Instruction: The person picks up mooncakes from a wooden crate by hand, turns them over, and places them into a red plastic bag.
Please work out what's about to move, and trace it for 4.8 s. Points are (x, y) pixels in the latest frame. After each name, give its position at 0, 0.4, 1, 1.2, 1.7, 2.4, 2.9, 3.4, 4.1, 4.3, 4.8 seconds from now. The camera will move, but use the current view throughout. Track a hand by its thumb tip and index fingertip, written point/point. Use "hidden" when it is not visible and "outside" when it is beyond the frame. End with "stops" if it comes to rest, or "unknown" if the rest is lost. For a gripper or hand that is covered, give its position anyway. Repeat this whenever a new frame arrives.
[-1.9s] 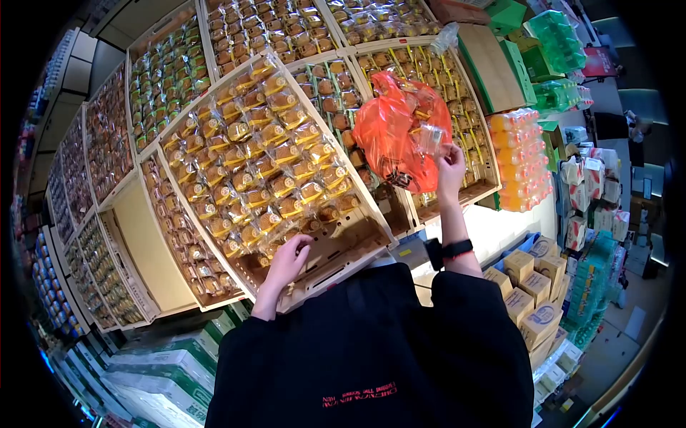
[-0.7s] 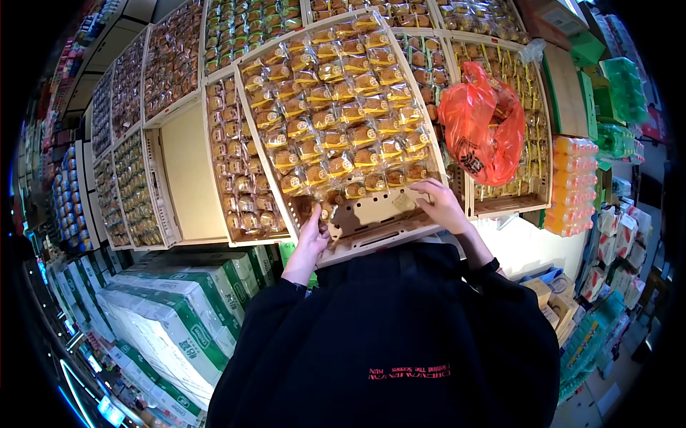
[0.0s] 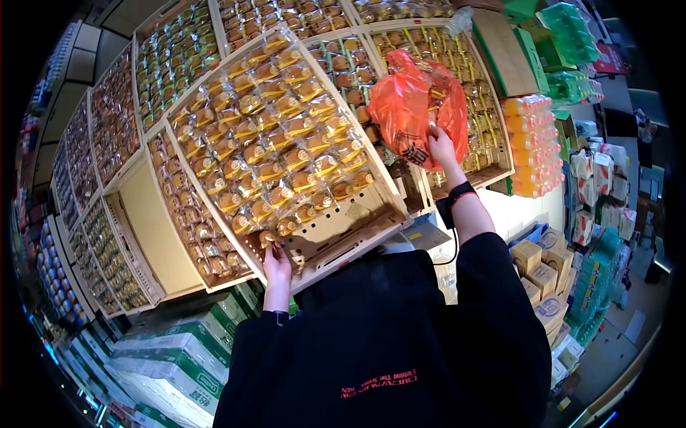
yellow wrapped mooncake: hidden (438, 125) (451, 132) (450, 134) (357, 226) (279, 224) (274, 224) (284, 226) stops
yellow wrapped mooncake: hidden hidden hidden hidden hidden hidden (432, 119) (438, 115) (417, 151) (410, 163) (396, 187)
left hand: (267, 240)/(269, 238) (280, 240)/(287, 242) (292, 228)/(295, 226) (302, 219)/(304, 216) (349, 235)/(355, 203) (295, 237)/(285, 221) (292, 235)/(281, 223) (292, 245)/(287, 235) (316, 226)/(311, 217) (314, 240)/(309, 232) (305, 254)/(302, 245)
right hand: (428, 132)/(430, 126) (431, 136)/(438, 131) (451, 134)/(454, 135) (457, 146)/(456, 147) (368, 211)/(366, 212) (411, 162)/(405, 162) (427, 128)/(437, 126) (446, 119)/(449, 118) (435, 167)/(430, 174) (404, 197)/(407, 188) (394, 187)/(395, 179)

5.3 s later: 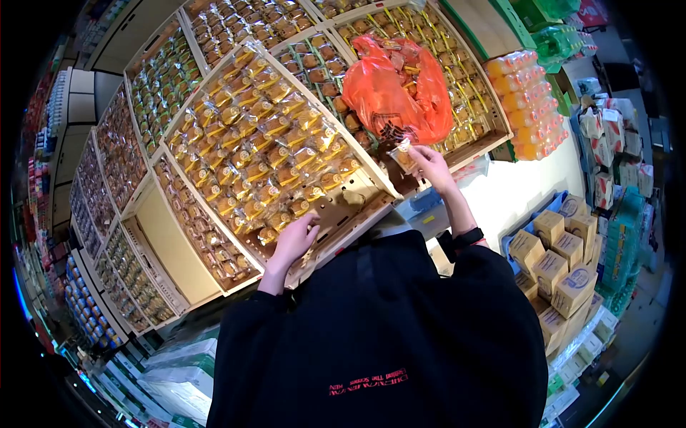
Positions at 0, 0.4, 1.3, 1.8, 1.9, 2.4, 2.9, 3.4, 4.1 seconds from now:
yellow wrapped mooncake: (404, 156) (326, 195) (309, 201) (296, 197) (296, 198) (296, 198) hidden hidden hidden
yellow wrapped mooncake: hidden hidden hidden hidden hidden (423, 103) (431, 101) (326, 187) (321, 179)
left hand: (318, 225)/(317, 216) (312, 228)/(310, 219) (310, 218)/(307, 199) (300, 214)/(308, 199) (299, 218)/(307, 203) (302, 219)/(295, 202) (292, 222)/(286, 208) (299, 247)/(288, 223) (282, 230)/(276, 211)
right hand: (408, 148)/(405, 148) (330, 196)/(328, 189) (319, 202)/(334, 204) (412, 88)/(408, 87) (419, 101)/(421, 97) (412, 107)/(423, 107) (428, 102)/(433, 94) (317, 196)/(325, 191) (318, 189)/(332, 184)

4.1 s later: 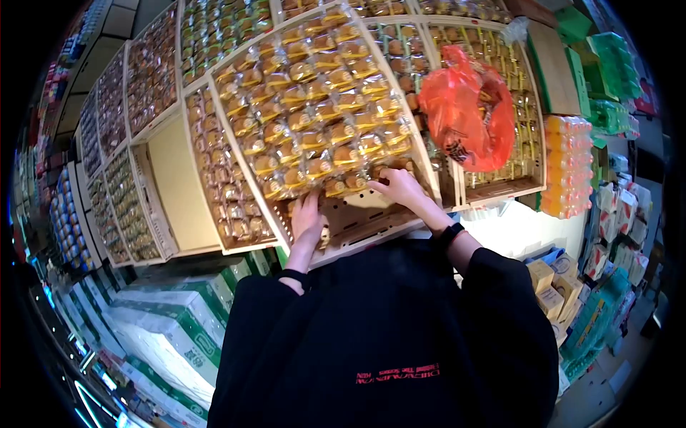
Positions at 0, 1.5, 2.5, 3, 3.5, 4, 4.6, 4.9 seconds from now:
yellow wrapped mooncake: (378, 171) (411, 163) hidden hidden hidden hidden hidden hidden
yellow wrapped mooncake: hidden (442, 165) (371, 173) hidden hidden hidden hidden hidden
yellow wrapped mooncake: hidden hidden hidden hidden (481, 118) (469, 150) (421, 178) (403, 201)
left hand: (316, 208)/(316, 187) (365, 190)/(374, 180) (375, 203)/(385, 187) (373, 207)/(378, 194) (371, 208)/(373, 198) (371, 195)/(377, 188) (393, 199)/(395, 180) (401, 208)/(398, 190)
right hand: (373, 180)/(386, 180) (454, 151)/(444, 162) (463, 155)/(453, 144) (472, 112)/(485, 106) (478, 118)/(487, 118) (484, 147)/(478, 140) (435, 171)/(431, 165) (409, 194)/(408, 185)

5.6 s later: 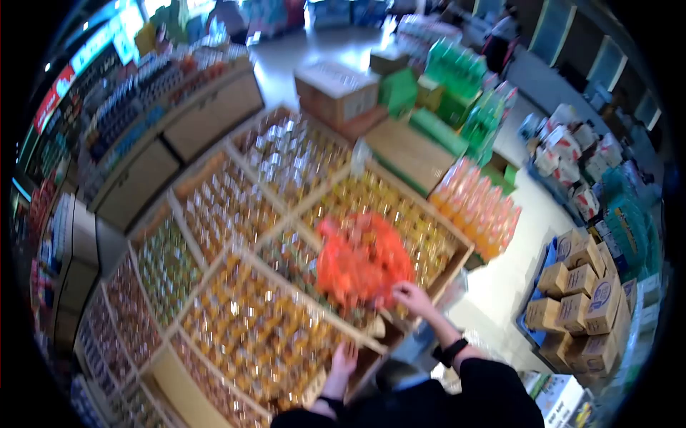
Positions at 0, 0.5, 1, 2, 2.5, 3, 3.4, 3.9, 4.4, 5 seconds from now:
red plastic bag: (362, 260) (359, 260) (361, 265) (354, 285) (362, 298) (374, 295) (369, 294) (376, 303) stops
yellow wrapped mooncake: hidden hidden hidden hidden hidden hidden (383, 312) (389, 313) (349, 365) (304, 376)
left hand: (342, 339)/(346, 336) (340, 344)/(342, 343) (349, 349)/(359, 359) (324, 258)/(313, 254) (332, 306)/(334, 308) (351, 353)/(353, 352) (348, 355)/(347, 350) (355, 338)/(348, 318) (357, 374)/(348, 354) (314, 386)/(290, 368)
right hand: (393, 292)/(392, 287) (389, 254)/(397, 237) (401, 264)/(391, 260) (390, 339)/(389, 338) (410, 326)/(406, 321) (367, 311)/(366, 298) (380, 315)/(380, 304) (402, 309)/(398, 302) (362, 352)/(347, 336) (317, 359)/(314, 352)

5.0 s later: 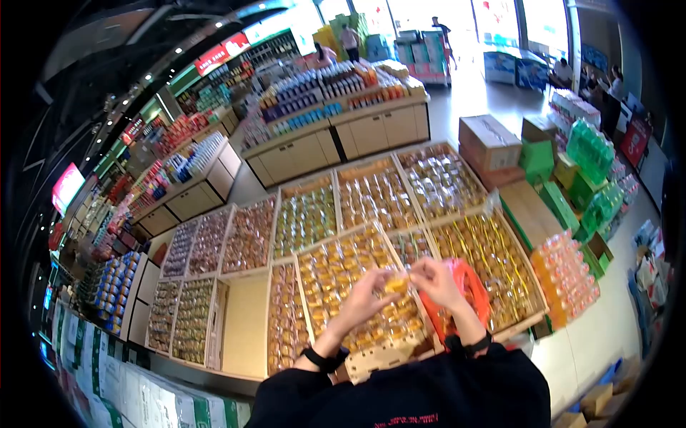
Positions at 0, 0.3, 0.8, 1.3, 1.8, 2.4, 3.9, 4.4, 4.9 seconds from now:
yellow wrapped mooncake: (396, 284) (395, 291) (375, 271) (397, 300) (406, 317) (398, 321) hidden hidden hidden
yellow wrapped mooncake: hidden hidden hidden hidden hidden hidden (466, 310) (451, 279) (416, 266)
left hand: (397, 294)/(392, 274) (395, 300)/(393, 288) (374, 274)/(377, 267) (396, 301)/(394, 294) (410, 324)/(402, 298) (402, 328)/(399, 316) (399, 345)/(399, 339) (424, 307)/(418, 281) (413, 281)/(398, 254)
right hand: (412, 274)/(412, 270) (408, 291)/(409, 277) (416, 281)/(411, 281) (417, 314)/(413, 311) (415, 316)/(416, 318) (472, 319)/(468, 319) (464, 302)/(470, 302) (446, 280)/(450, 270) (420, 270)/(425, 262)

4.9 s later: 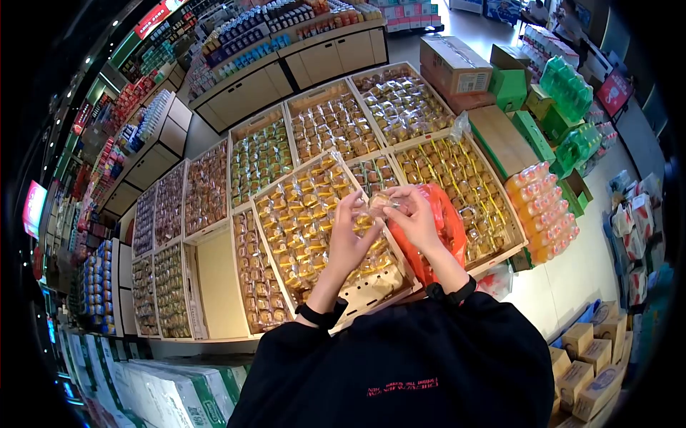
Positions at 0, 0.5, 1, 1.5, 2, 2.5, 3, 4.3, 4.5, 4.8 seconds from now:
yellow wrapped mooncake: (381, 203) (375, 227) (361, 275) (370, 277) hidden hidden hidden hidden hidden hidden
yellow wrapped mooncake: hidden hidden hidden hidden hidden (453, 229) (425, 202) (342, 270) (345, 270) (352, 265)
left hand: (379, 221)/(357, 191) (371, 232)/(371, 223) (359, 269)/(360, 270) (366, 266)/(371, 271) (391, 267)/(389, 265) (394, 256)/(394, 252) (400, 219)/(395, 191) (348, 277)/(345, 265) (349, 277)/(346, 265) (355, 272)/(353, 259)
right hand: (386, 207)/(391, 198) (387, 249)/(379, 242) (446, 255)/(446, 246) (419, 244)/(425, 241) (420, 244)/(428, 243) (463, 221)/(464, 224) (444, 191)/(446, 195) (428, 250)/(429, 249) (416, 258)/(418, 256) (421, 258)/(422, 254)

